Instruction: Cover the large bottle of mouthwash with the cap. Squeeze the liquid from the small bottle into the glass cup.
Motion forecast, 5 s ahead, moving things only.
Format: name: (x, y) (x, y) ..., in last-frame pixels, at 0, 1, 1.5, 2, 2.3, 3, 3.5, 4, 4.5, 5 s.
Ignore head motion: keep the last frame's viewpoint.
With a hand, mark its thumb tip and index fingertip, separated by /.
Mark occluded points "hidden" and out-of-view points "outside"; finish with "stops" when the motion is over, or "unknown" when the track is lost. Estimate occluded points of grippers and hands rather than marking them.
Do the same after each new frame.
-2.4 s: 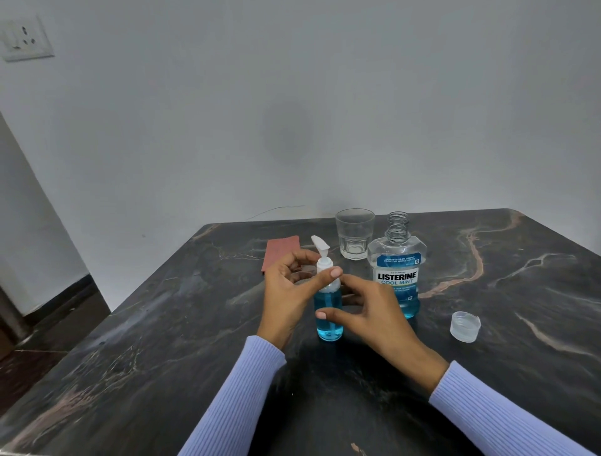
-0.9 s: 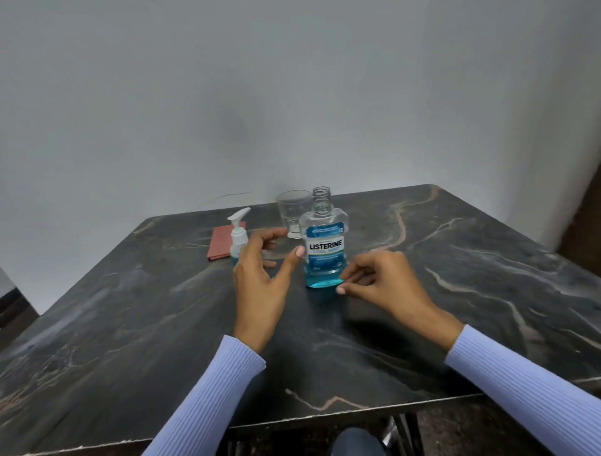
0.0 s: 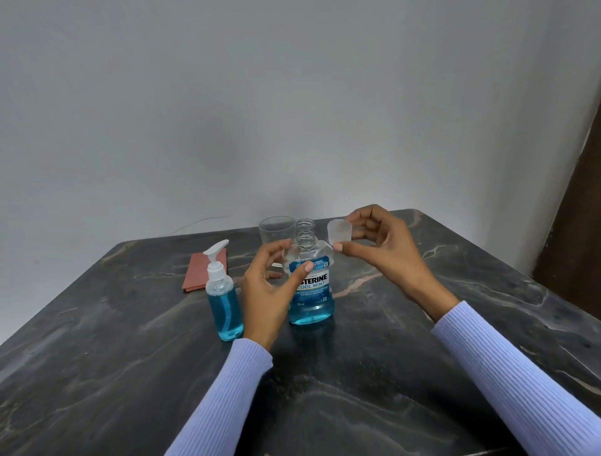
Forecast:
large Listerine mouthwash bottle: (309, 279) (308, 278) (308, 278) (307, 279) (307, 278) (346, 262) (371, 258) stops
translucent plastic bottle cap: (339, 232) (303, 226) (302, 226) (303, 228) (303, 228) (346, 214) (373, 211) stops
clear glass cup: (277, 234) (277, 234) (277, 234) (277, 234) (277, 234) (277, 234) (277, 234) (277, 234) (276, 240) (278, 281)
left hand: (309, 262)/(290, 239) (302, 262)/(287, 245) (303, 260)/(286, 244) (303, 260)/(286, 245) (305, 264)/(285, 243) (344, 265)/(327, 247) (361, 259)/(342, 243) (229, 291)/(186, 267) (235, 301)/(216, 282) (231, 298)/(219, 282)
right hand: (335, 248)/(346, 222) (299, 240)/(297, 212) (307, 240)/(299, 206) (298, 240)/(303, 212) (310, 237)/(313, 210) (338, 322)/(332, 318) (337, 318)/(334, 312) (270, 278)/(289, 255) (257, 245)/(289, 233) (264, 299)/(291, 264)

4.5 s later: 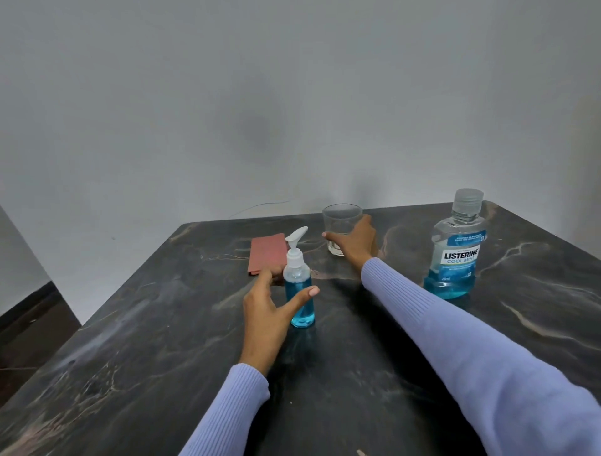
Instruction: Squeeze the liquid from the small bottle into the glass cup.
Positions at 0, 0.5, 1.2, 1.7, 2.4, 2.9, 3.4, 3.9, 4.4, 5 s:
small pump bottle with blue liquid: (299, 290) (298, 288) (308, 306) (396, 316) (411, 293) (410, 290) (410, 290) (415, 284) (419, 290) (419, 289)
clear glass cup: (342, 228) (355, 272) (351, 280) (351, 280) (347, 285) (345, 296) stops
left hand: (318, 290)/(295, 269) (311, 286)/(294, 269) (321, 301)/(300, 287) (417, 312)/(382, 299) (369, 303)/(336, 267) (354, 314)/(329, 271) stops
right hand: (322, 232)/(354, 222) (340, 289)/(362, 255) (365, 295)/(384, 251) (392, 331)/(400, 294) (391, 301)/(414, 235) (397, 292)/(415, 220) (386, 296)/(404, 228) (391, 298)/(364, 233) (390, 304)/(360, 249) (389, 304)/(361, 253)

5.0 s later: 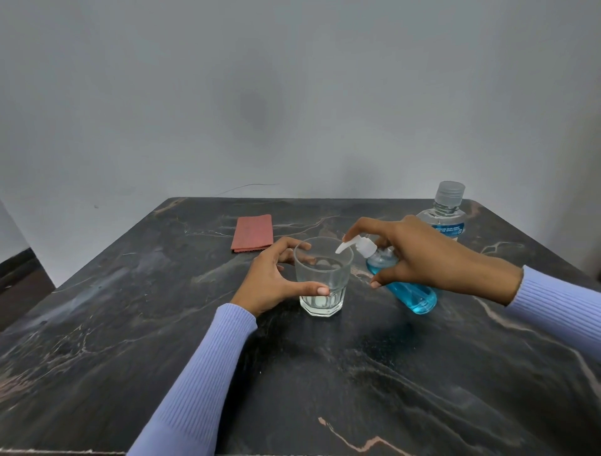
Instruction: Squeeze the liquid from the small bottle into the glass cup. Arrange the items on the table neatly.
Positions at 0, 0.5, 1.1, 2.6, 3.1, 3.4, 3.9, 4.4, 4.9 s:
small pump bottle with blue liquid: (394, 274) (394, 270) (398, 271) (380, 278) (351, 239) (338, 222) (334, 213) stops
large Listerine mouthwash bottle: (441, 234) (441, 234) (441, 234) (441, 234) (441, 234) (441, 234) (441, 234) (441, 234) (453, 249)
clear glass cup: (323, 276) (323, 276) (322, 276) (323, 277) (310, 244) (300, 223) (299, 214) stops
left hand: (328, 290)/(311, 249) (327, 289)/(310, 250) (328, 289)/(310, 249) (330, 294)/(312, 248) (317, 255)/(292, 223) (305, 231)/(284, 204) (300, 223)/(284, 197) (299, 239)/(281, 220) (327, 252)/(314, 239)
right hand: (364, 286)/(342, 234) (362, 279)/(342, 229) (361, 278)/(342, 237) (368, 294)/(386, 262) (339, 247)/(358, 231) (329, 229)/(345, 219) (326, 219)/(341, 213) (323, 226)/(343, 219) (409, 292)/(425, 282)

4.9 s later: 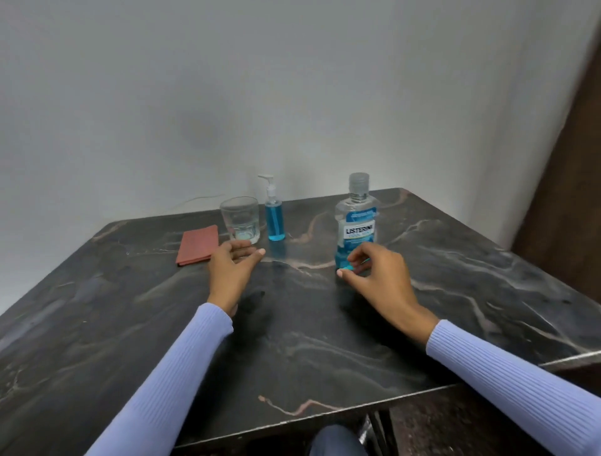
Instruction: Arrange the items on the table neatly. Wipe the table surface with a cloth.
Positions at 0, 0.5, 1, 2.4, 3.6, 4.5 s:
large Listerine mouthwash bottle: (357, 228) (347, 225) (306, 206) (306, 200) stops
translucent plastic bottle cap: (359, 182) (347, 181) (306, 169) (306, 165) stops
folded reddish-pink cloth: (197, 245) (197, 245) (197, 245) (197, 245) (185, 240) (215, 221)
left hand: (263, 250)/(251, 240) (255, 249)/(246, 240) (250, 247)/(242, 241) (249, 245)/(241, 239) (154, 252)/(157, 249) (162, 254)/(163, 252)
right hand: (338, 273)/(350, 262) (327, 258)/(357, 231) (288, 233)/(321, 216) (291, 226)/(322, 213) (181, 262)/(195, 253) (246, 206)/(233, 207)

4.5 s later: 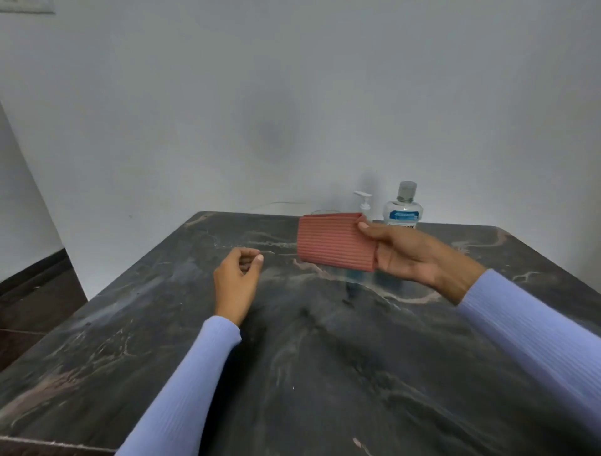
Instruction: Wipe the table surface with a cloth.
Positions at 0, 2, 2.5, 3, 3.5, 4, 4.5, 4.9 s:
folded reddish-pink cloth: (338, 242) hidden (296, 371) (366, 363) (294, 395) (397, 429) (415, 428) (360, 384)
left hand: (259, 257)/(259, 255) (257, 334)/(281, 367) (240, 324)/(271, 333) (246, 327)/(273, 336) (261, 335)/(267, 347) (281, 359)/(278, 340) (282, 361)/(278, 344) (286, 359)/(283, 348)

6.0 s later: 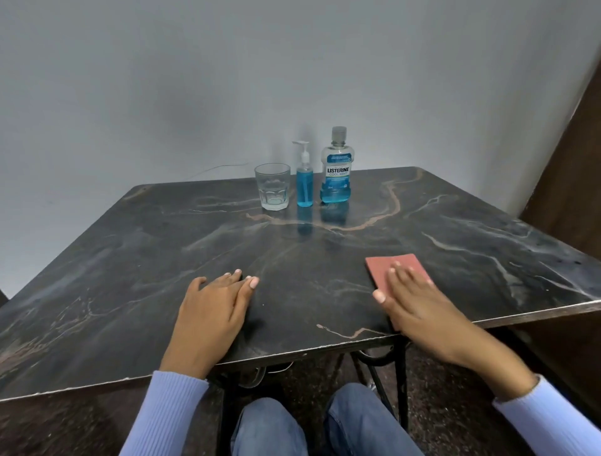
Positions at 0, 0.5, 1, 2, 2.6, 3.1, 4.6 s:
folded reddish-pink cloth: (400, 284) (272, 309) (312, 235) (338, 224) (306, 199) (241, 194) (232, 202)
left hand: (252, 283)/(251, 276) (247, 274)/(251, 270) (247, 267)/(252, 274) (336, 181)/(333, 184) (300, 177)/(297, 170) (221, 178)/(221, 171) (247, 209)/(244, 206)
right hand: (375, 295)/(385, 265) (253, 313)/(238, 289) (302, 236)/(303, 232) (335, 208)/(330, 187) (320, 217)/(323, 208) (262, 204)/(269, 197) (296, 204)/(296, 200)

